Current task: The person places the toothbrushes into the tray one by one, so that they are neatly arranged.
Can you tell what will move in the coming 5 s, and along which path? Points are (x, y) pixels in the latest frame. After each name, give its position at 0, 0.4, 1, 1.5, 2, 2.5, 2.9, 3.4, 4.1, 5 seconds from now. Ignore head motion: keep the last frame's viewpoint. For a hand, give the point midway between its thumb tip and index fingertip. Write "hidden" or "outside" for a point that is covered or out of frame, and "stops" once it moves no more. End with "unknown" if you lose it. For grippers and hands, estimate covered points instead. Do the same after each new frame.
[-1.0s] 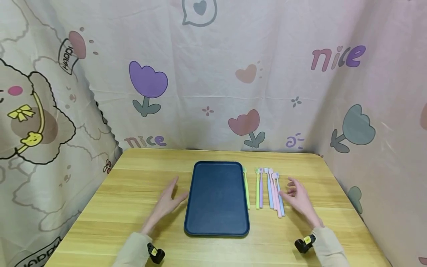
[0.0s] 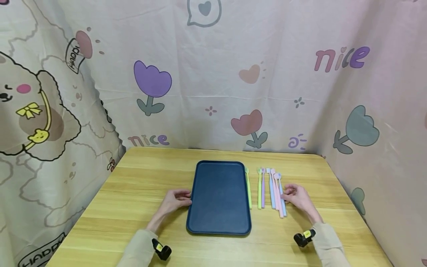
light blue toothbrush: (283, 196) (283, 196) (283, 196) (284, 195) (282, 192) (273, 189) (262, 188) (245, 188) (226, 187) (208, 189)
right hand: (281, 194) (280, 196) (279, 196) (281, 196) (279, 193) (270, 191) (257, 190) (240, 190) (221, 190) (202, 191)

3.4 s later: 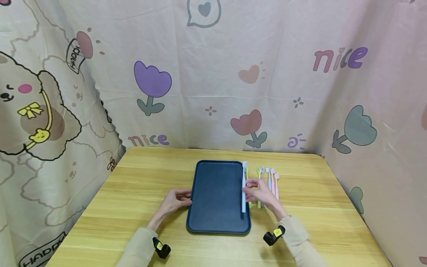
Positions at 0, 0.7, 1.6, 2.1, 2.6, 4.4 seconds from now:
light blue toothbrush: (244, 187) (225, 186) (208, 188) (205, 189) (205, 189) (201, 189)
right hand: (240, 189) (220, 189) (202, 190) (199, 191) (199, 190) (195, 192)

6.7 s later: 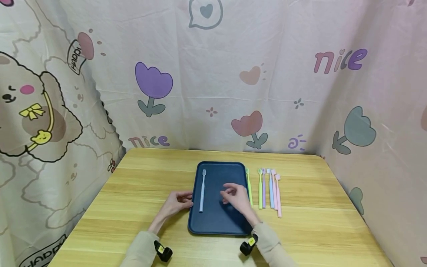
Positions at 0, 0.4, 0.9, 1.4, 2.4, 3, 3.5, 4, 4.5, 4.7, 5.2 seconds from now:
right hand: (218, 191) (255, 190) (277, 193) (277, 196) (278, 195) (277, 196) (278, 197) (278, 197) (280, 197) (280, 196) (277, 194)

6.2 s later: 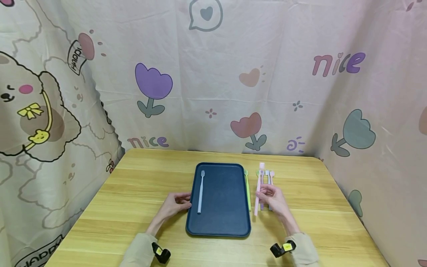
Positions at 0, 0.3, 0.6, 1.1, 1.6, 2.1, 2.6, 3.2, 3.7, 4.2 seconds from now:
pink toothbrush: (258, 189) (250, 189) (243, 190) (233, 190) (226, 190) (219, 190) (214, 191) (211, 191) stops
right hand: (254, 193) (245, 193) (238, 193) (228, 193) (219, 194) (214, 193) (209, 194) (205, 195) stops

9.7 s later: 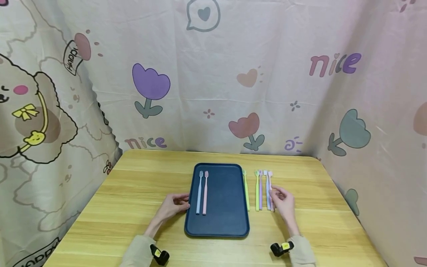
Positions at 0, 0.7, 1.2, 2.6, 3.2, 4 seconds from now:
right hand: (266, 191) (270, 194) stops

